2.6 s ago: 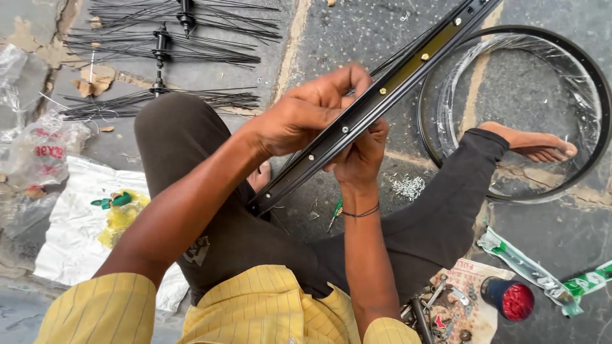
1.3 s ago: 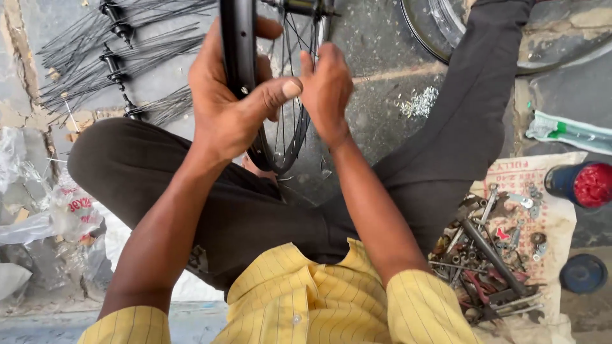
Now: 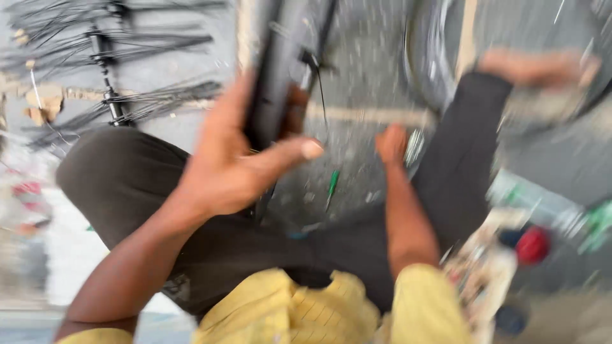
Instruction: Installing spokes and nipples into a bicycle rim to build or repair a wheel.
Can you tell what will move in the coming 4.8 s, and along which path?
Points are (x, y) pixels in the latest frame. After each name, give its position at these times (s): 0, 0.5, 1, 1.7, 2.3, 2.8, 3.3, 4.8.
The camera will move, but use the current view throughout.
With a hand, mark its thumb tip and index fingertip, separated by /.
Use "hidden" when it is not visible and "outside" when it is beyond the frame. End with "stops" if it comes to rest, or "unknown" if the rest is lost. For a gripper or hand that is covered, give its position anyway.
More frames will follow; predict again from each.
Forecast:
black spoked bicycle wheel: (287, 76) (242, 70) (230, 81) (247, 22) (268, 28) (278, 77) (284, 83) (269, 110)
small silver spoke nipple: hidden (287, 94) (269, 104) hidden hidden hidden hidden hidden
left hand: (312, 138)/(275, 80) (312, 143)/(272, 104) (313, 140)/(273, 100) (234, 91)/(231, 40) (233, 98)/(235, 37) (222, 73)/(260, 53) (272, 123)/(284, 87) (302, 136)/(286, 83)
right hand: (384, 132)/(389, 132) (294, 85)/(305, 28) (271, 103)/(272, 49) (276, 95)/(261, 45) (294, 82)/(268, 78) (299, 86)/(277, 78) (310, 105)/(296, 108) (372, 146)/(376, 146)

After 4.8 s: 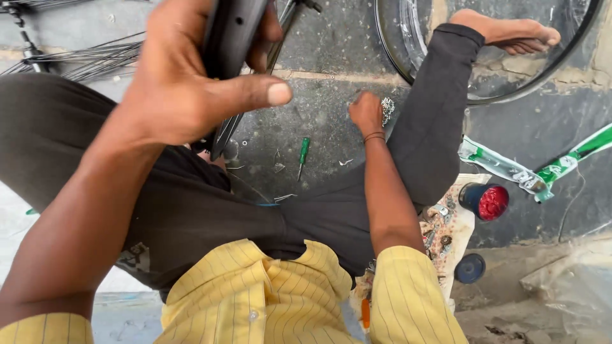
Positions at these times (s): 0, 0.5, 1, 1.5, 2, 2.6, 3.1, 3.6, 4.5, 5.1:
black spoked bicycle wheel: (244, 53) (278, 12) outside (199, 1) outside (321, 47) (312, 52) (303, 63) outside outside
left hand: (287, 87)/(264, 14) (311, 83)/outside (310, 104)/(254, 46) (298, 105)/(253, 51) (229, 61)/outside (226, 38)/outside (221, 42)/outside (251, 12)/outside outside outside
right hand: (355, 103)/(359, 102) (358, 106)/(362, 106) (317, 67)/outside (268, 59)/outside (275, 58)/(250, 17) (270, 80)/(262, 24) (261, 30)/(221, 24) (282, 14)/(259, 36) (290, 40)/(289, 36) outside

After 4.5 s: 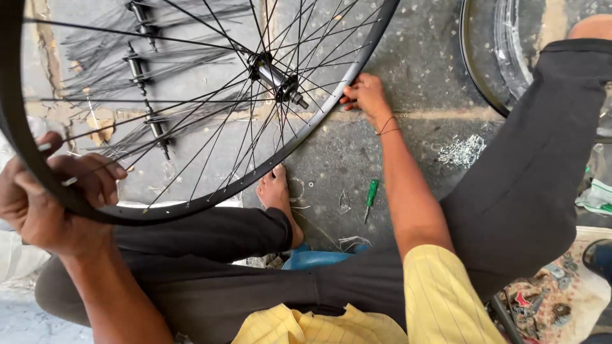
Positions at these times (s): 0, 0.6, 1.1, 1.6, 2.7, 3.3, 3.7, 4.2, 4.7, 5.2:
black spoked bicycle wheel: (210, 81) (217, 74) (223, 78) (179, 199) (205, 232) (205, 198) (228, 150) (176, 178) (150, 193) (150, 192)
small silver spoke nipple: hidden hidden hidden hidden hidden hidden hidden (229, 247) (182, 244) (171, 252)
left hand: (26, 174)/(66, 153) (36, 182)/(76, 146) (66, 151)/(90, 136) (86, 239)/(89, 180) (238, 266)/(212, 185) (233, 219)/(182, 182) (260, 212)/(219, 178) (253, 252)/(202, 217) (235, 254)/(183, 228) (238, 241)/(192, 221)
right hand: (345, 87)/(345, 83) (380, 39)/(386, 23) (327, 45)/(337, 24) (139, 202)/(130, 188) (291, 174)/(279, 159) (454, 129)/(457, 130) (443, 128)/(451, 124) (228, 248)/(215, 222) (176, 248)/(147, 205) (174, 259)/(169, 251)

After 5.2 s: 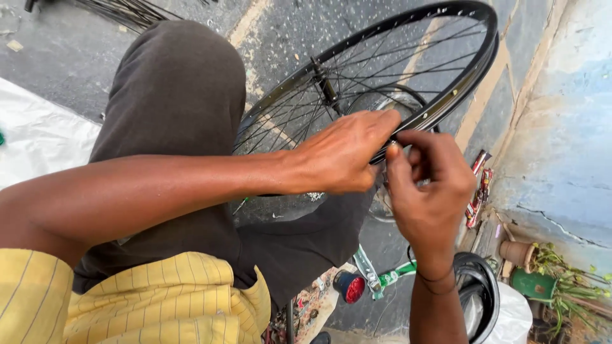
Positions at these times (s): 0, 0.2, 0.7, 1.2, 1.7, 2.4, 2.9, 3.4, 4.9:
black spoked bicycle wheel: (368, 96) (372, 93) (369, 92) (373, 95) (418, 118) (414, 162) (363, 130) (400, 136) (387, 115)
left hand: (376, 160)/(384, 133) (372, 165)/(385, 134) (376, 164)/(389, 134) (375, 169)/(393, 129) (414, 146)/(429, 119) (412, 155)/(423, 136) (360, 167)/(379, 126) (392, 164)/(398, 120) (403, 174)/(399, 141)
right hand: (392, 146)/(402, 140) (397, 142)/(406, 145) (402, 140)/(407, 140) (398, 143)/(405, 140) (392, 157)/(403, 116) (400, 174)/(419, 139) (337, 136)/(338, 123) (337, 148)/(347, 142) (421, 156)/(446, 134)

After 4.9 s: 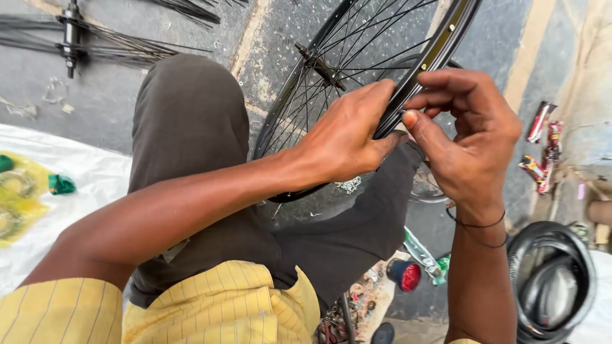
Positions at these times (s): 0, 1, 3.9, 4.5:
black spoked bicycle wheel: (363, 81) (355, 71) (360, 119) (371, 113)
left hand: (401, 139)/(386, 105) (389, 132)/(392, 101) (322, 92)/(334, 80) (336, 97)/(340, 73)
right hand: (409, 114)/(429, 83) (397, 110)/(408, 100) unknown

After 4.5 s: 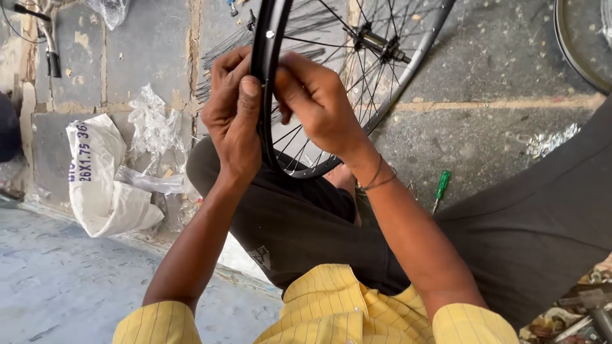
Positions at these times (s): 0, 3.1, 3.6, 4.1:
right hand: (281, 85)/(265, 76) (506, 112)/(533, 87) outside/(355, 320) (593, 110)/outside

